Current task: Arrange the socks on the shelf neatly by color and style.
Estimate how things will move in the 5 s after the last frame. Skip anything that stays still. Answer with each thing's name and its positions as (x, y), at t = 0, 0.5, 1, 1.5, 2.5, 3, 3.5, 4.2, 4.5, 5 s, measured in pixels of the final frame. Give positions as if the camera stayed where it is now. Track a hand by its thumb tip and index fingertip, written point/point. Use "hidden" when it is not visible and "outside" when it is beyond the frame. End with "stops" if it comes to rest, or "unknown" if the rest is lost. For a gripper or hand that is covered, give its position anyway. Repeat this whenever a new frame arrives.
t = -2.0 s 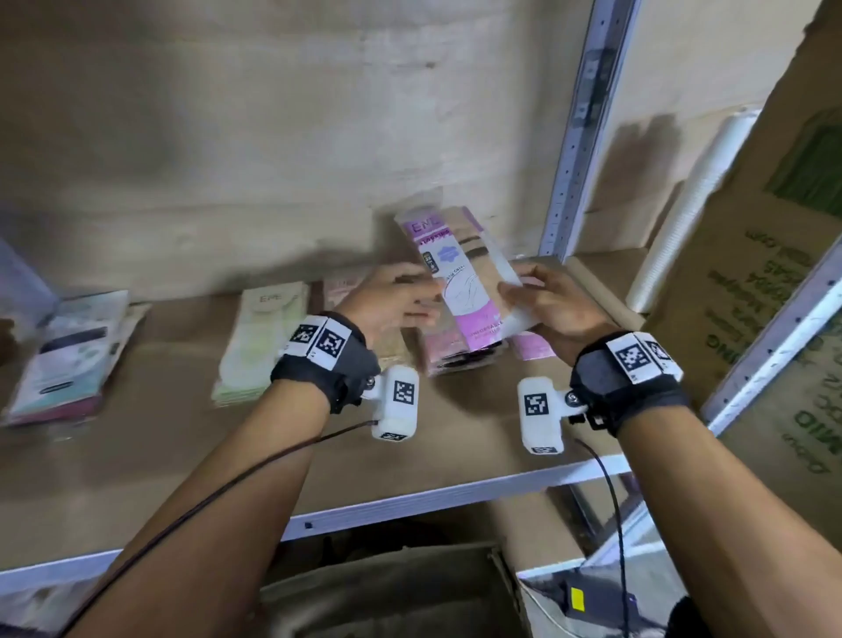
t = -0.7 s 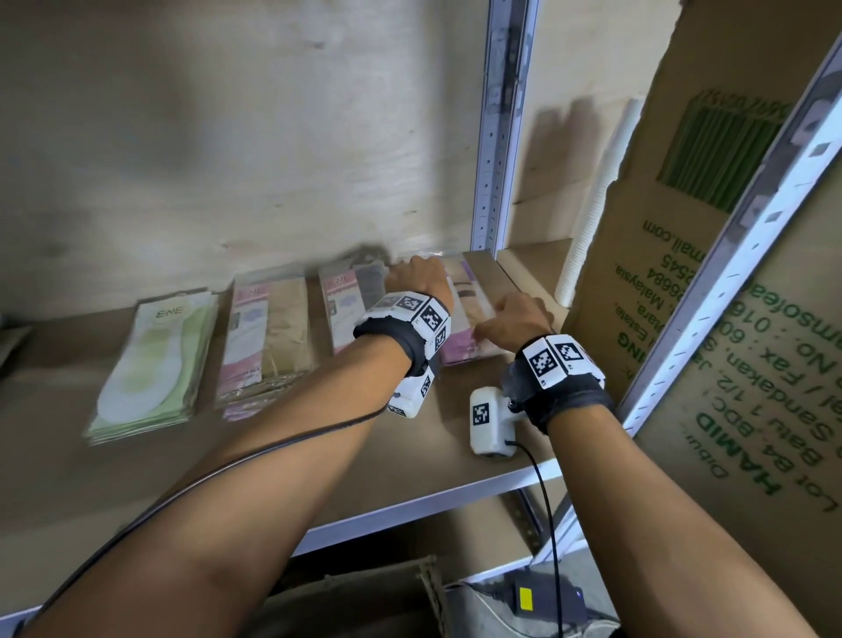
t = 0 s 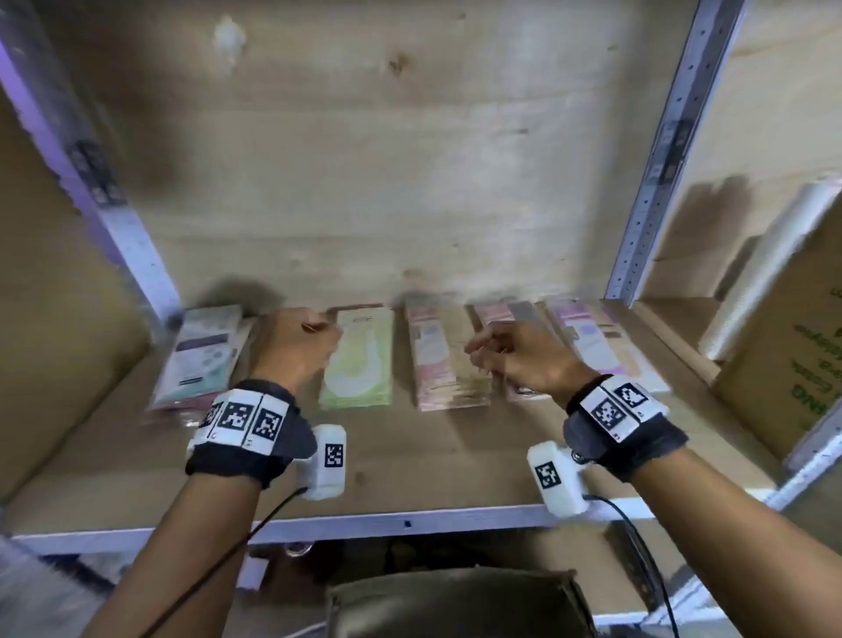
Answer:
blue-label fishnet stocking pack: (200, 353) (200, 353) (204, 365) (261, 313) (435, 388) (461, 411) (466, 414) (554, 320) (597, 314) (595, 332)
left hand: (341, 329)/(336, 343) (153, 386)/(160, 381) (157, 417)/(166, 397) (242, 347)/(231, 339) (369, 302)/(370, 312) (386, 311)/(376, 352) (398, 331)/(410, 366) (551, 344)/(535, 333) (595, 334)/(588, 324) (603, 349)/(580, 333)
right hand: (479, 358)/(474, 352) (247, 370)/(243, 369) (235, 379)/(232, 358) (298, 280)/(286, 302) (462, 399)/(446, 384) (501, 423)/(476, 403) (509, 427)/(484, 407) (585, 337)/(575, 333) (629, 333)/(642, 323) (636, 362)/(643, 355)

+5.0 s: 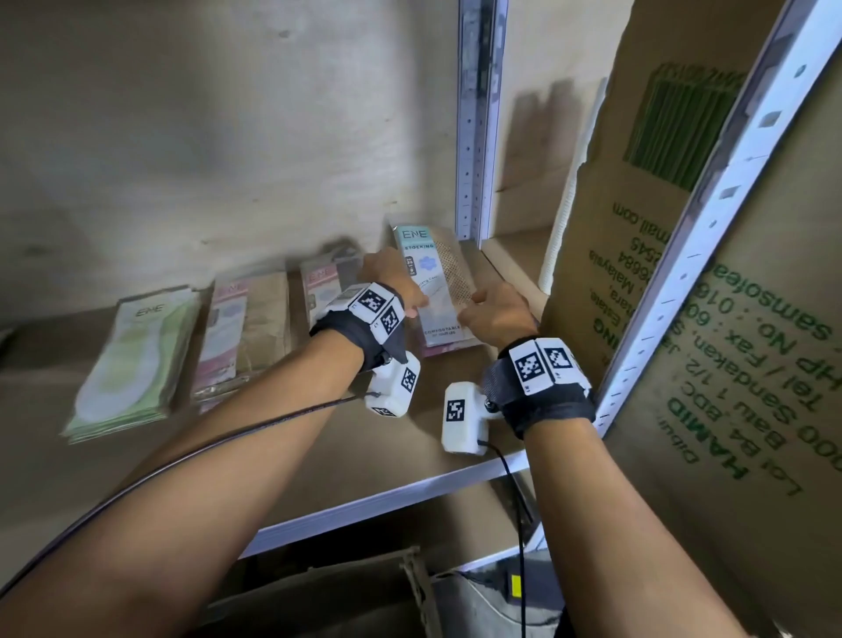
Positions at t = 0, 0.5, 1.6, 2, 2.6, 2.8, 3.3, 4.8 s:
pink-label black stocking pack: outside outside outside outside outside outside outside (259, 384)
left hand: (431, 303)/(409, 287) (411, 291)/(399, 281) (101, 330)/(112, 340) outside outside outside outside (123, 287)/(139, 339)
right hand: (463, 313)/(475, 302) (463, 313)/(472, 310) (280, 338)/(280, 351) (28, 388)/(37, 393) outside outside outside (305, 398)/(304, 382)

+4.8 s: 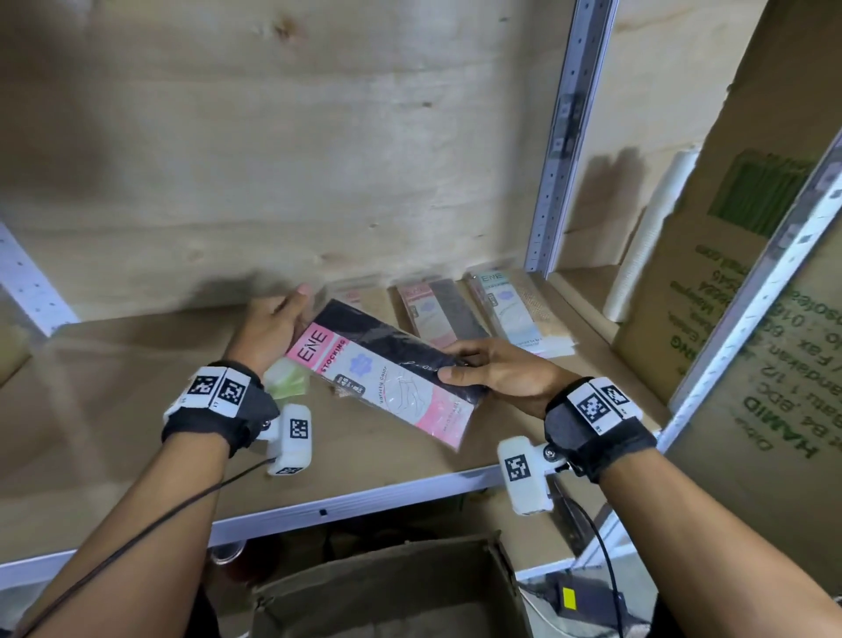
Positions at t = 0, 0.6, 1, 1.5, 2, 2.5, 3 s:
pink-label black stocking pack: (388, 371) (378, 347) (371, 332) (366, 300) (423, 267) (446, 301) (445, 314)
left hand: (306, 282)/(307, 325) (307, 289)/(321, 310) (264, 265)/(293, 288) (386, 340)/(387, 324) (423, 308)/(413, 292) (437, 332)/(410, 310) (436, 346)/(409, 325)
right hand: (443, 379)/(435, 369) (448, 347)/(443, 345) (438, 335)/(429, 328) (406, 331)/(420, 323) (448, 304)/(462, 300) (471, 324)/(484, 318) (471, 334)/(491, 323)

